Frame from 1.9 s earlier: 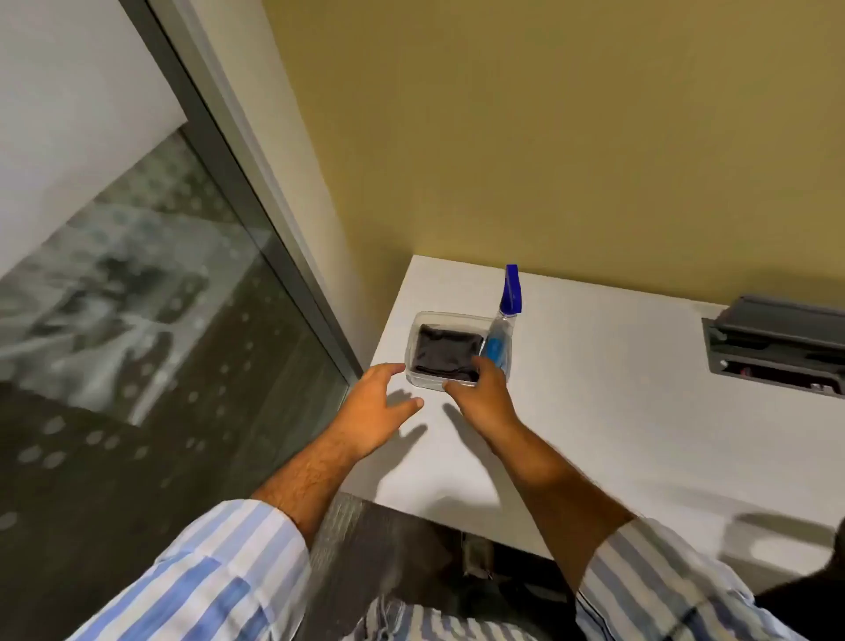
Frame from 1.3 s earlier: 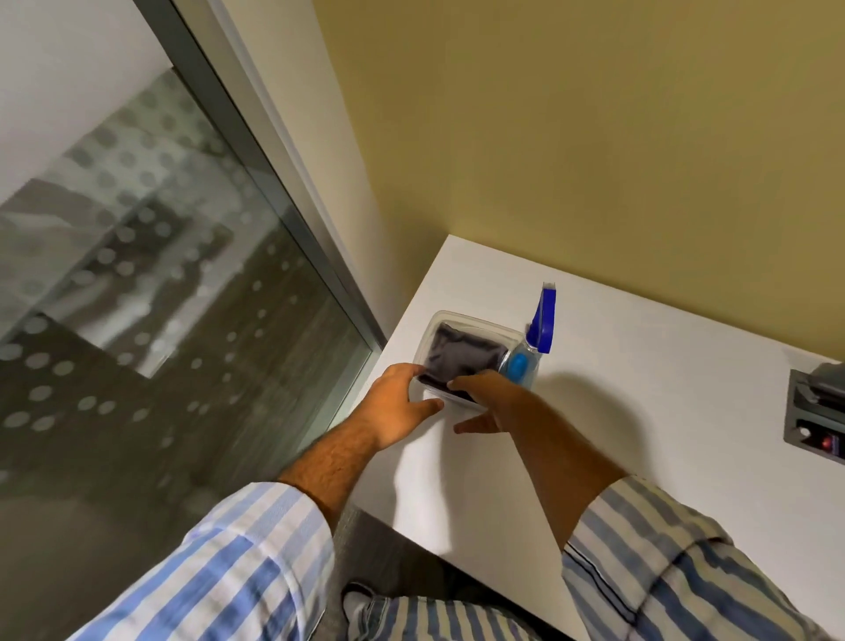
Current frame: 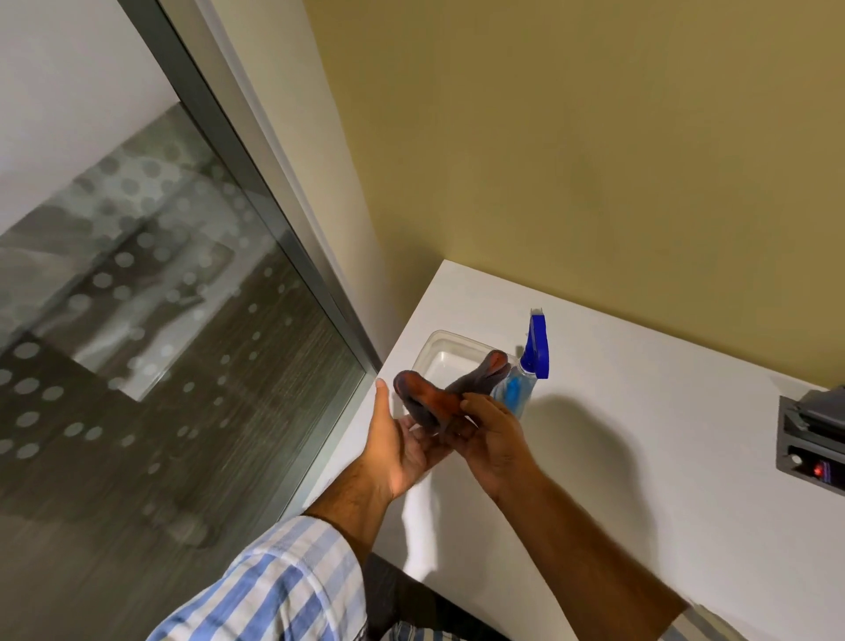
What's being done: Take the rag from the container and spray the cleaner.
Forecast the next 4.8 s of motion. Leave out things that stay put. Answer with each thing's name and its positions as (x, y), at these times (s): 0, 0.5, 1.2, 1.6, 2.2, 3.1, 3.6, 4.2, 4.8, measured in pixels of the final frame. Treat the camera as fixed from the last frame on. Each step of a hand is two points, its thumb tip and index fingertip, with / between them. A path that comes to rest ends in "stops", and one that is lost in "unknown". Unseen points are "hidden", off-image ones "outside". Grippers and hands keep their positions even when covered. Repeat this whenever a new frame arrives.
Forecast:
gray rag: (446, 395) (418, 421) (400, 447) (399, 432) (303, 442) outside (48, 640) (126, 591) (187, 536)
spray bottle with blue nozzle: (526, 370) (526, 370) (526, 370) (525, 373) (460, 385) outside outside (231, 615) (509, 373)
left hand: (378, 382)/(445, 411) (405, 403)/(420, 390) (363, 417)/(391, 410) (348, 396)/(383, 394) (225, 413)/(293, 397) outside/(50, 590) outside/(29, 584) outside/(104, 538) (81, 535)/(143, 498)
right hand: (460, 402)/(454, 396) (441, 432)/(428, 409) (500, 404)/(525, 399) (506, 353)/(533, 327) (416, 361)/(422, 323) outside outside (117, 584)/(101, 563) (503, 334)/(522, 316)

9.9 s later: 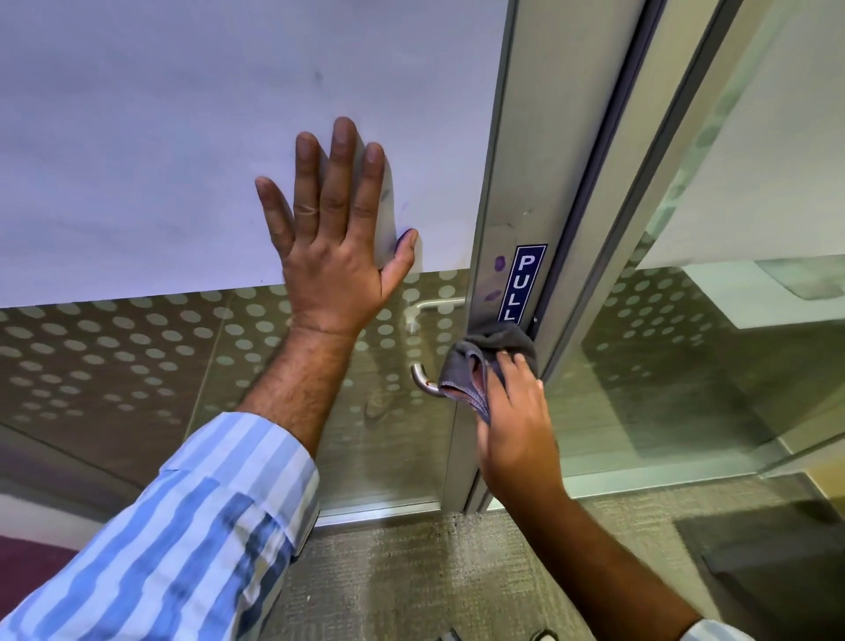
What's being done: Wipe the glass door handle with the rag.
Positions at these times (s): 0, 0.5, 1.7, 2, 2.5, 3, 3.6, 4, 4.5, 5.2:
gray rag: (482, 363) (458, 383) (565, 397) (487, 373) (516, 396) (521, 252) (482, 355) (564, 254) (495, 293) (622, 280)
right hand: (488, 417)/(492, 368) (409, 406)/(426, 350) (558, 406)/(555, 365) (496, 408)/(484, 369) (570, 371)/(537, 358) (515, 313)/(496, 242) (491, 398)/(467, 369) (548, 301)/(549, 244) (486, 344)/(469, 286) (653, 291)/(671, 251)

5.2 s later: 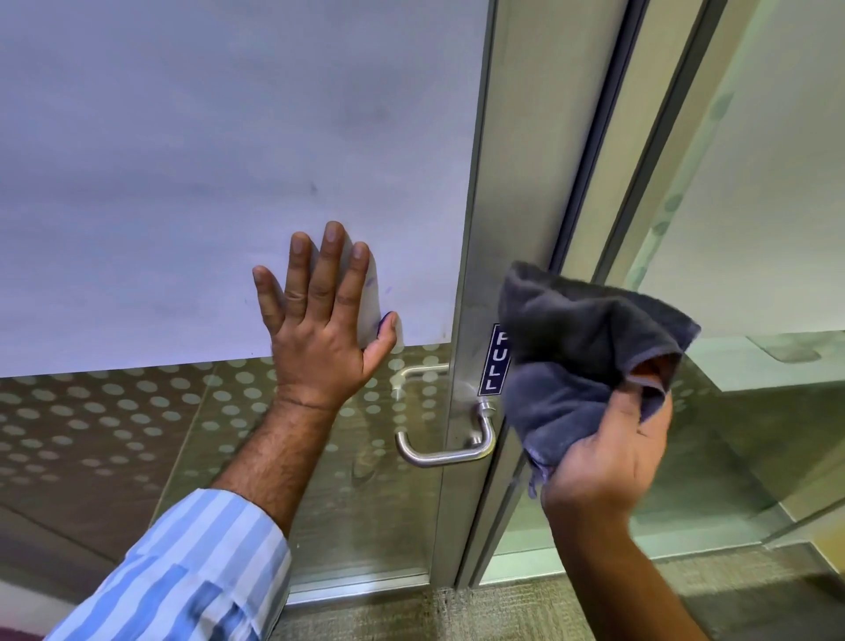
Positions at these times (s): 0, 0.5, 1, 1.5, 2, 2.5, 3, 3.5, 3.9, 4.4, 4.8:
gray rag: (588, 363) (480, 352) (496, 415) (452, 410) (577, 399) (492, 360) (484, 354) (458, 391) (460, 368) (486, 448) (576, 634)
right hand: (616, 374)/(628, 340) (458, 399)/(444, 337) (487, 460)/(477, 439) (475, 403)/(459, 381) (602, 375)/(624, 381) (444, 380)/(472, 351) (442, 398)/(447, 349) (479, 405)/(462, 389) (484, 406)/(459, 387) (516, 450)/(491, 450) (578, 601)/(582, 602)

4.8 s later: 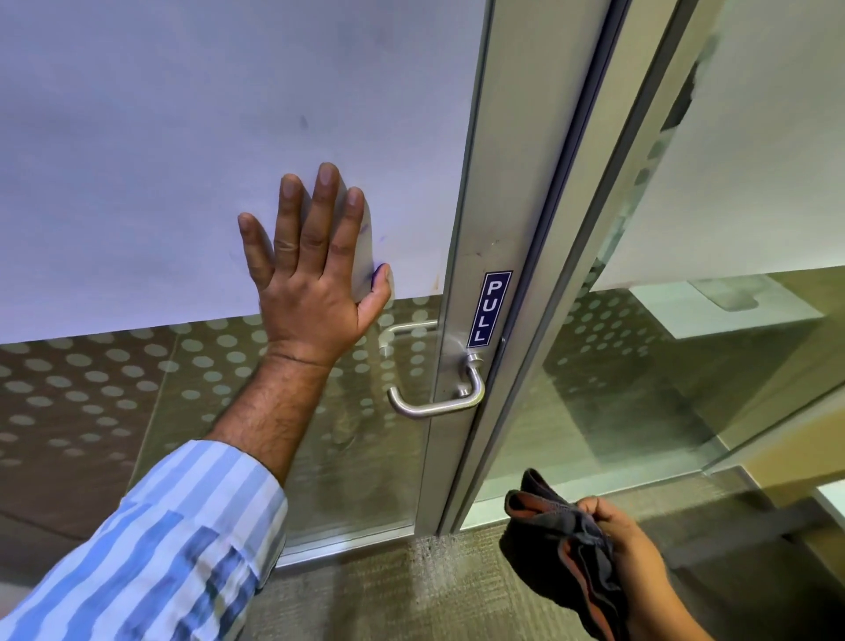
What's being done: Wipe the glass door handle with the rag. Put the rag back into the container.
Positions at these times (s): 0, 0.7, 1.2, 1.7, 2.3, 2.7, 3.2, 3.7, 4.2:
gray rag: (565, 552) (592, 562) outside outside outside outside outside outside outside
left hand: (369, 250)/(329, 184) (390, 278)/(359, 203) (734, 518)/(748, 559) outside outside outside outside outside outside
right hand: (566, 525)/(570, 525) (619, 526)/(591, 491) outside outside outside outside unknown

